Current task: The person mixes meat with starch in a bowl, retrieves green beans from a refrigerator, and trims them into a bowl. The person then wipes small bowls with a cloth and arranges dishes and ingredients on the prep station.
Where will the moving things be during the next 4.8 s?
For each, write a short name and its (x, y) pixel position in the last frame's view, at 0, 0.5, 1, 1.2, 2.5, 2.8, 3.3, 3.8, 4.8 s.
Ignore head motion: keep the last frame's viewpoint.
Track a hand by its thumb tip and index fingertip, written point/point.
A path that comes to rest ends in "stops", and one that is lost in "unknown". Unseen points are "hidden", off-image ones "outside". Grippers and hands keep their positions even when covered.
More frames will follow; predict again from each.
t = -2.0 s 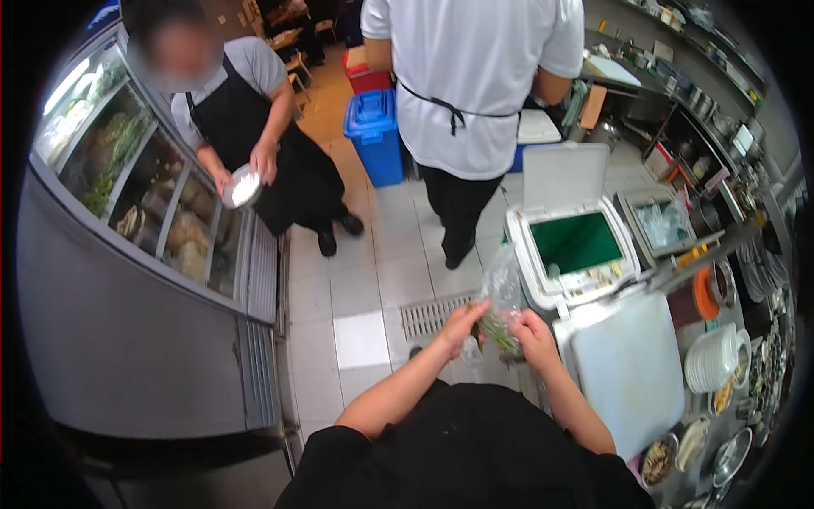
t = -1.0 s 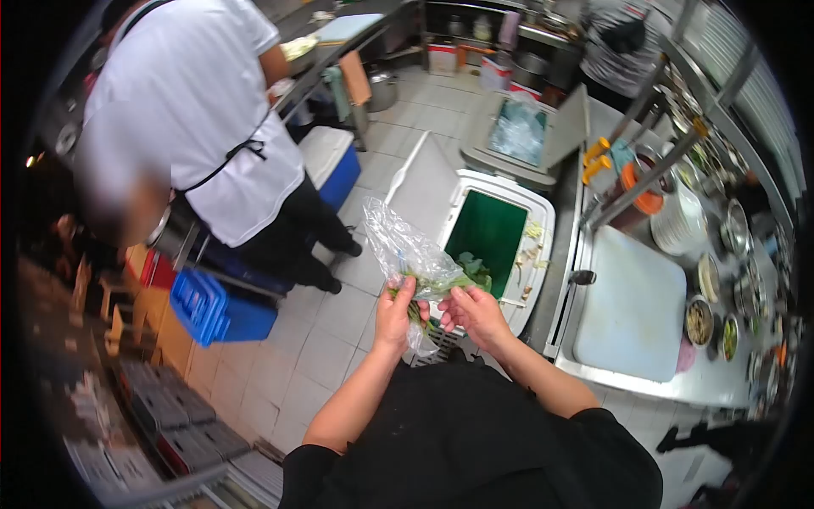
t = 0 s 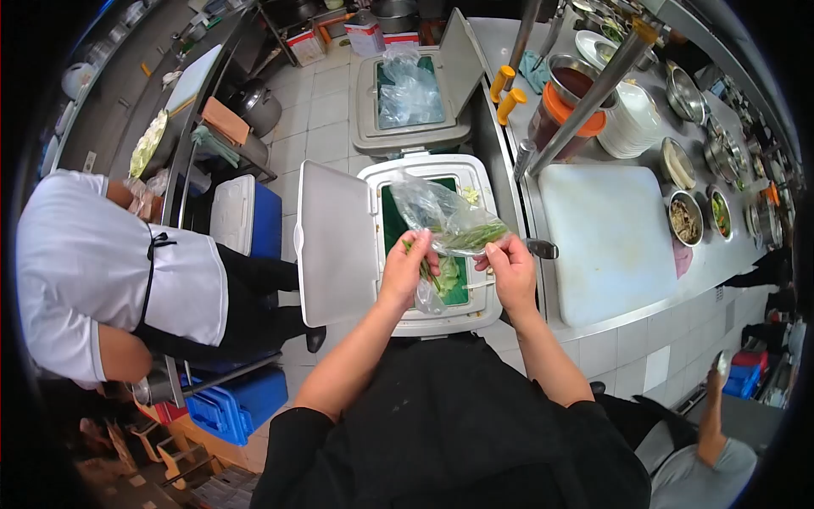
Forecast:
clear plastic bag: (441, 223) (417, 264) (412, 271) (421, 249) (272, 153) (376, 94) hidden hidden hidden
bunch of green vegetable stems: (463, 239) (424, 253) (421, 268) (419, 276) hidden hidden hidden hidden hidden
smeared steel mixing bowl: hidden hidden (140, 380) (140, 380) (140, 380) (140, 380) (140, 380) (140, 380) (133, 402)
left hand: (424, 229)/(431, 236) (408, 226)/(398, 236) (403, 218)/(408, 230) (402, 222)/(402, 235) (202, 297)/(202, 286) (233, 330)/(229, 330) (223, 314)/(227, 322) (130, 397)/(134, 406) (138, 414)/(141, 412)
right hand: (489, 241)/(486, 248) (449, 257)/(452, 257) (413, 265)/(419, 256) (442, 241)/(440, 236) (287, 151)/(283, 146) (384, 86)/(391, 83) (396, 131)/(406, 135) (285, 89)/(288, 83) (156, 389)/(157, 395)

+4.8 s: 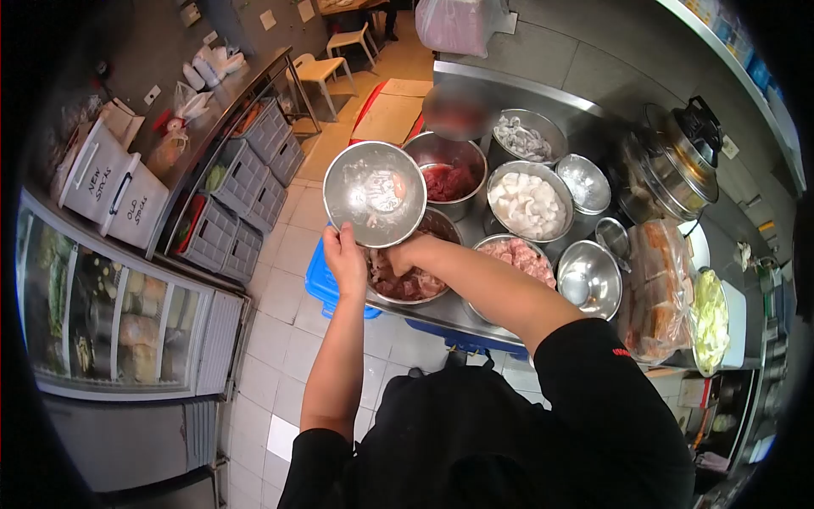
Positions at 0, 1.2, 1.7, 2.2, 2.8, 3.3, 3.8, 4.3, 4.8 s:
smeared steel mixing bowl: (374, 193) (341, 182) (350, 203) (383, 221) (310, 238) (321, 247) (336, 258) (319, 288) (325, 311)
portion of raw meat pieces: (410, 276) (397, 215) (384, 186) (378, 223) (306, 238) (312, 246) (307, 260) (293, 292) (315, 317)
left hand: (344, 220)/(350, 226) (299, 197)/(303, 202) (301, 204)/(304, 208) (333, 213)/(333, 217) (268, 239)/(262, 250) (275, 242)/(270, 251) (286, 247)/(285, 253) (270, 292)/(264, 296) (284, 330)/(281, 341)
right hand: (395, 281)/(384, 258) (390, 197)/(383, 182) (383, 158)/(373, 149) (372, 192)/(368, 183) (409, 257)/(410, 246) (411, 270)/(412, 260) (302, 275)/(302, 256) (294, 262)/(286, 250) (340, 336)/(333, 310)

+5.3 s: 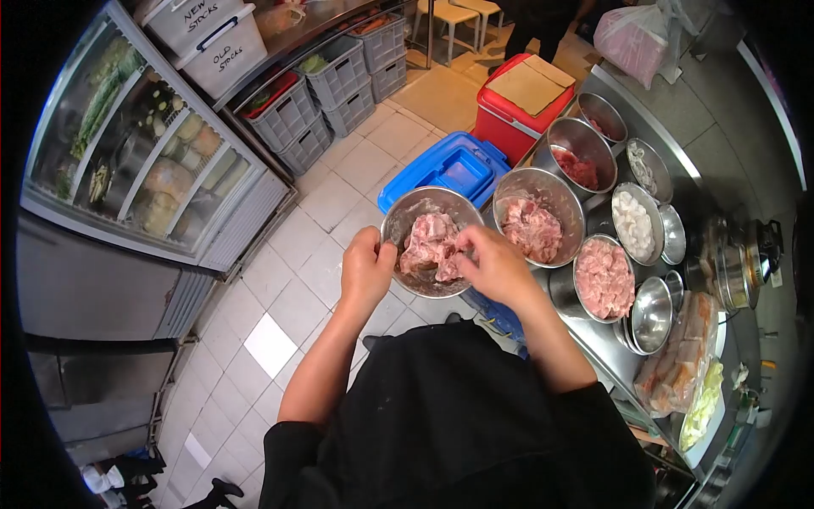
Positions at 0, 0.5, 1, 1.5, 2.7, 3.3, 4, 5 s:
smeared steel mixing bowl: (432, 242) (425, 243) (448, 248) (367, 288) (150, 405) (138, 445) (146, 502) hidden
portion of raw meat pieces: (431, 247) (424, 248) (449, 253) (371, 290) (153, 405) (140, 445) (147, 501) hidden
left hand: (387, 242)/(375, 252) (382, 238)/(373, 246) (403, 244)/(399, 251) (327, 298)/(322, 307) (270, 473)/(277, 470) (141, 476)/(145, 476) (152, 507)/(153, 506) unknown
right hand: (458, 256)/(466, 246) (456, 273)/(457, 261) (525, 248)/(530, 237) (407, 248)/(415, 245) (144, 391)/(143, 388) (131, 435)/(129, 432) (134, 461)/(135, 458) outside

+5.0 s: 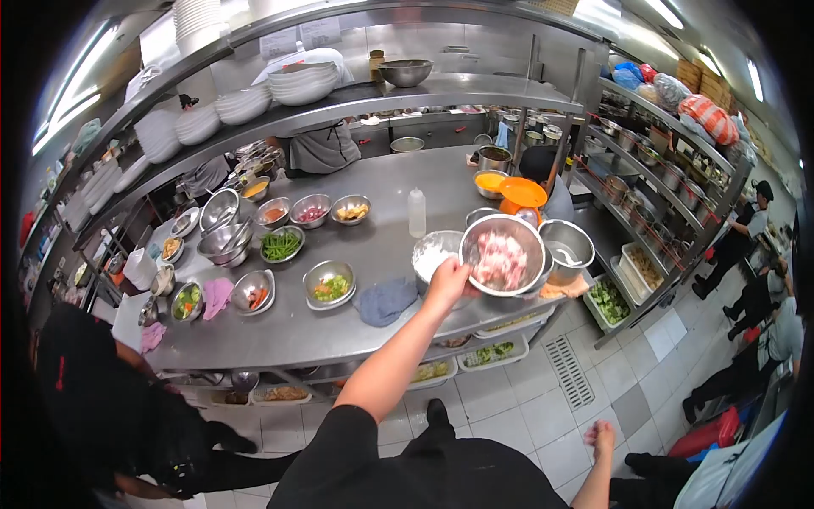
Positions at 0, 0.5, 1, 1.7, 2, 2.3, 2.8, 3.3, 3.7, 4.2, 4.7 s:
smeared steel mixing bowl: (502, 256) (511, 181) (517, 180) (521, 179) (521, 179) (521, 179) (491, 172) (385, 236) (372, 232) stops
portion of raw meat pieces: (500, 260) (508, 184) (514, 184) (518, 183) (518, 183) (518, 183) (493, 172) (385, 234) (371, 220) stops
translucent squeeze bottle: (417, 213) (417, 213) (417, 213) (417, 213) (417, 213) (417, 213) (417, 213) (417, 213) (417, 213) (391, 226) (360, 287)
left hand: (468, 262)/(466, 268) (495, 178)/(496, 183) (501, 180)/(500, 185) (494, 164)/(491, 171) (491, 173)/(489, 180) (505, 173)/(499, 183) (468, 179)/(466, 183) (357, 244)/(356, 248) (416, 209)/(401, 191) (399, 201)/(387, 199) (366, 253)/(373, 265)
right hand: (599, 417)/(596, 421) (554, 444)/(550, 447) (583, 366)/(582, 369) (571, 254)/(575, 252) (571, 252)/(575, 247) (562, 251)/(561, 248) (553, 262)/(550, 261) (555, 258)/(556, 257) (552, 241)/(558, 249) (555, 241)/(560, 249) (565, 240)/(565, 234)

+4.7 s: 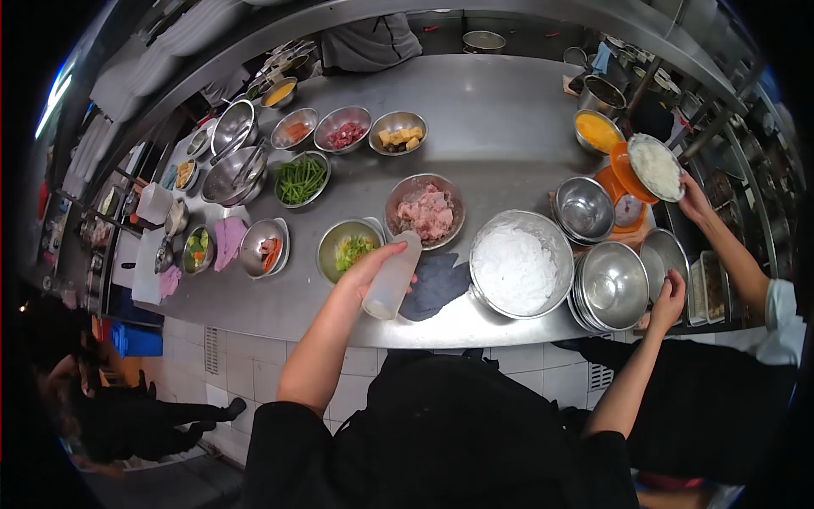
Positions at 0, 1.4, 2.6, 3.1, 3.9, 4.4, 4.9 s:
smeared steel mixing bowl: (425, 211) (425, 211) (426, 230) (430, 226) (424, 220) (420, 219) (404, 200)
portion of raw meat pieces: (425, 214) (425, 214) (416, 233) (421, 229) (420, 222) (416, 224) (385, 201)
translucent squeeze bottle: (392, 275) (500, 187) stops
left hand: (403, 240)/(413, 252) (489, 183)/(482, 153) (398, 208)/(394, 214) (398, 206)/(393, 212) (392, 202)/(390, 208) (388, 201)/(386, 207) (374, 190)/(375, 196)
right hand: (669, 278)/(672, 268) (509, 267)/(509, 256) (421, 243)/(432, 210) (418, 229)/(429, 202) (414, 221)/(430, 192) (415, 211)/(419, 184) (389, 206)/(387, 173)

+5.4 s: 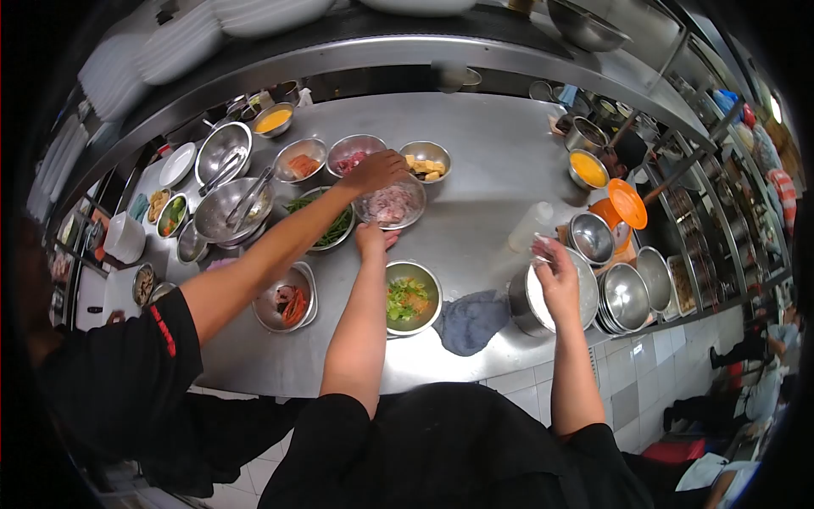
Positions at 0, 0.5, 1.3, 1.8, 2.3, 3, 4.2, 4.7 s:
smeared steel mixing bowl: (389, 201) (381, 184) (381, 184) (381, 184) (381, 184) (381, 184) hidden hidden
shiny steel mixing bowl: (626, 296) (626, 296) (626, 296) (630, 298) (640, 294) (387, 474) outside outside
left hand: (375, 213)/(377, 217) (361, 262)/(355, 254) (613, 310)/(609, 300) (622, 269)/(621, 265) (624, 286)/(615, 283) (373, 504)/(377, 506) outside outside
right hand: (536, 261)/(540, 236) (670, 274)/(673, 268) (633, 272)/(631, 272) (629, 273)/(629, 275) (625, 270)/(622, 269) (461, 340)/(467, 317) outside outside

